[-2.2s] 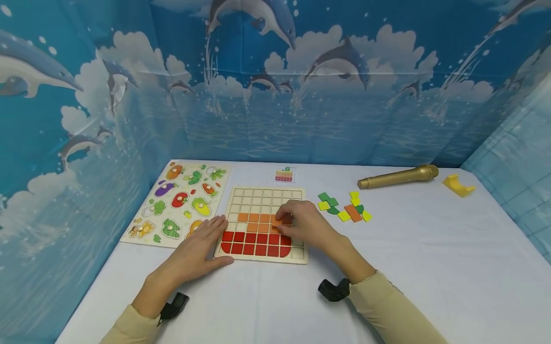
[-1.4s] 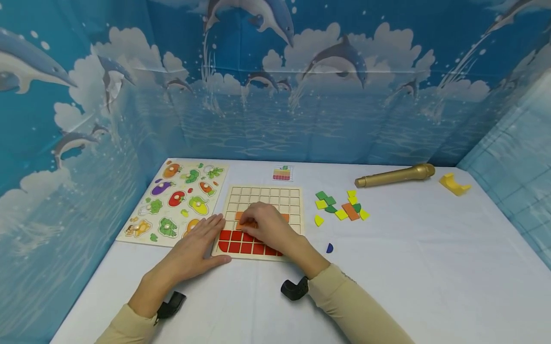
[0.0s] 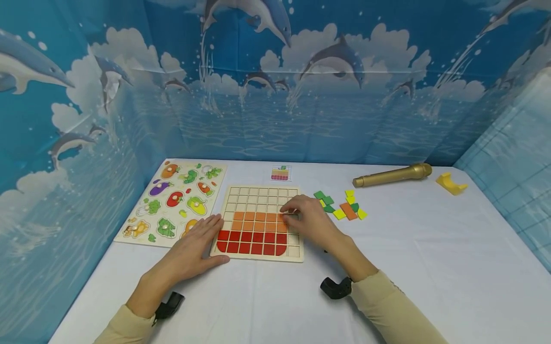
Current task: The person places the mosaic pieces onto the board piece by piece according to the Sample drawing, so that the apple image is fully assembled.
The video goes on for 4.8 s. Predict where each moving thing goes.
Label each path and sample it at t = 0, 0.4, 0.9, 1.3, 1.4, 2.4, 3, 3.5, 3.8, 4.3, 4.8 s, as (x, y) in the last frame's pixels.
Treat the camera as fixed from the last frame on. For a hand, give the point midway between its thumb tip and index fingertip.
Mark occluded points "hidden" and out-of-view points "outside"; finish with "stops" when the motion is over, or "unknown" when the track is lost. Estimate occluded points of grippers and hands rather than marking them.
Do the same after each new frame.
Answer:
orange square tile: (350, 215) (350, 215) (350, 215) (350, 214) (350, 214) (350, 220) (335, 216) (296, 214) (271, 216) (240, 216) (228, 217)
right hand: (290, 215) (324, 212) (357, 214) (357, 215) (357, 216) (358, 221) (342, 218) (302, 215) (277, 217) (247, 216) (236, 214)

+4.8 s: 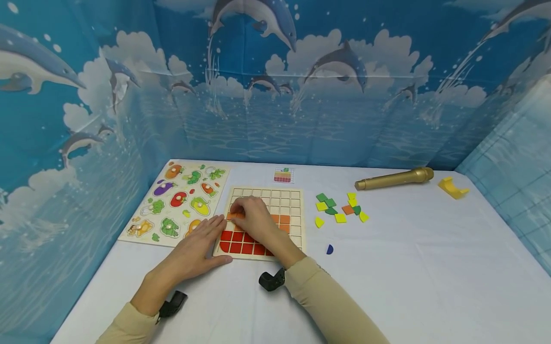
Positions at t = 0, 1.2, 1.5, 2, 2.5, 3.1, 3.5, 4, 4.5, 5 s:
orange square tile: (348, 209) (348, 209) (348, 209) (347, 209) (347, 209) (345, 209) (340, 209) (319, 211) (278, 215) (248, 223)
right hand: (239, 215) (269, 208) (295, 204) (340, 201) (353, 209) (351, 211) (347, 209) (325, 211) (284, 215) (254, 223)

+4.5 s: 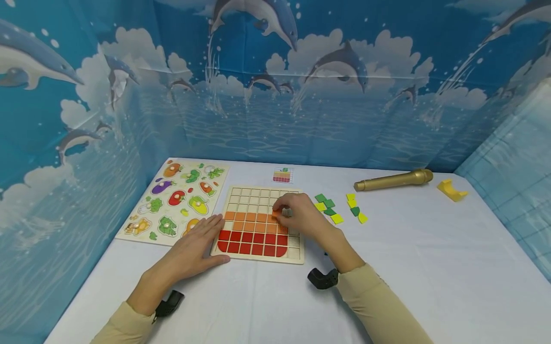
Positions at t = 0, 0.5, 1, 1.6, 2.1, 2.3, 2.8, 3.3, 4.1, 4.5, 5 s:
orange square tile: (277, 215) (247, 223) (229, 225) stops
yellow square tile: (362, 218) (362, 218) (362, 218) (362, 218) (362, 218) (362, 218) (362, 218) (362, 218) (357, 223) (354, 226) (352, 227)
right hand: (283, 215) (253, 222) (237, 225) (235, 227) (252, 223) (267, 223) (313, 222) (361, 217) (366, 224) (363, 227) (361, 230)

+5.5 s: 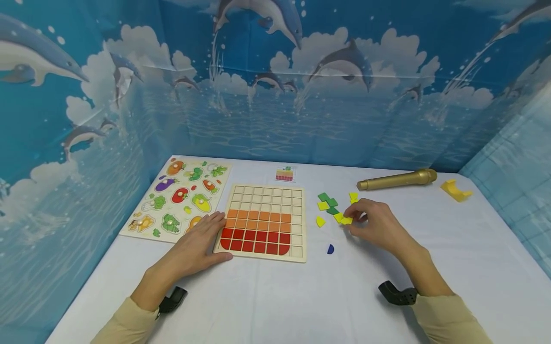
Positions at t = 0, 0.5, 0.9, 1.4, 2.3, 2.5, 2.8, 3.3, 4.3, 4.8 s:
yellow square tile: (346, 221) (302, 206) (275, 207) (266, 208) stops
yellow square tile: (323, 205) (323, 205) (323, 205) (323, 205) (323, 205) (323, 206) (323, 206) (323, 207) (288, 204) (275, 207)
right hand: (354, 224) (309, 210) (283, 208) (273, 207) (286, 204) (299, 205) (317, 207) (328, 207) (292, 206) (280, 208)

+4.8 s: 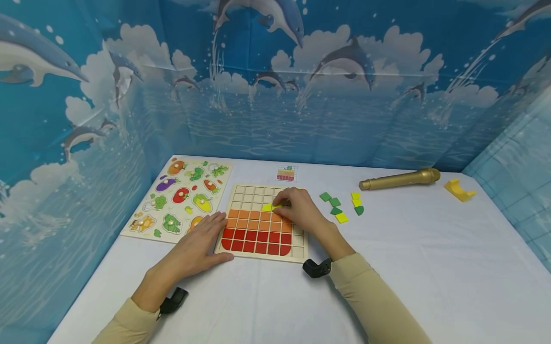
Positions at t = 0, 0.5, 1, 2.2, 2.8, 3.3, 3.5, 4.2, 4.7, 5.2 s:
yellow rounded tile: (357, 203) (357, 203) (357, 203) (358, 201) (357, 202) (317, 205) (303, 205) (287, 209) stops
right hand: (281, 208) (284, 208) (303, 206) (366, 200) (361, 200) (321, 204) (307, 206) (294, 210) (321, 213) (328, 224)

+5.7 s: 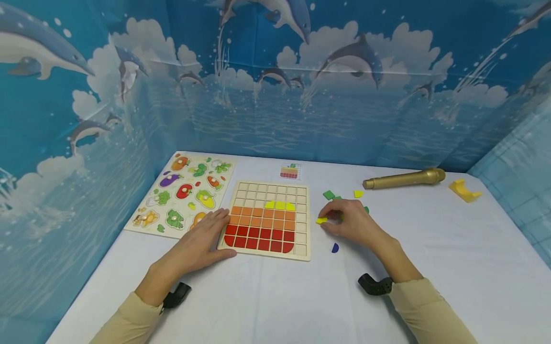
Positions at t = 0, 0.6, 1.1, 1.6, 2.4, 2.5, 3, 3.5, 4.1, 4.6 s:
yellow rounded tile: (322, 221) (319, 216) (288, 203) (256, 200) (239, 202) stops
right hand: (329, 222) (324, 218) (295, 205) (262, 201) (247, 202) (248, 202) (271, 200) (316, 209) (351, 215) (352, 215)

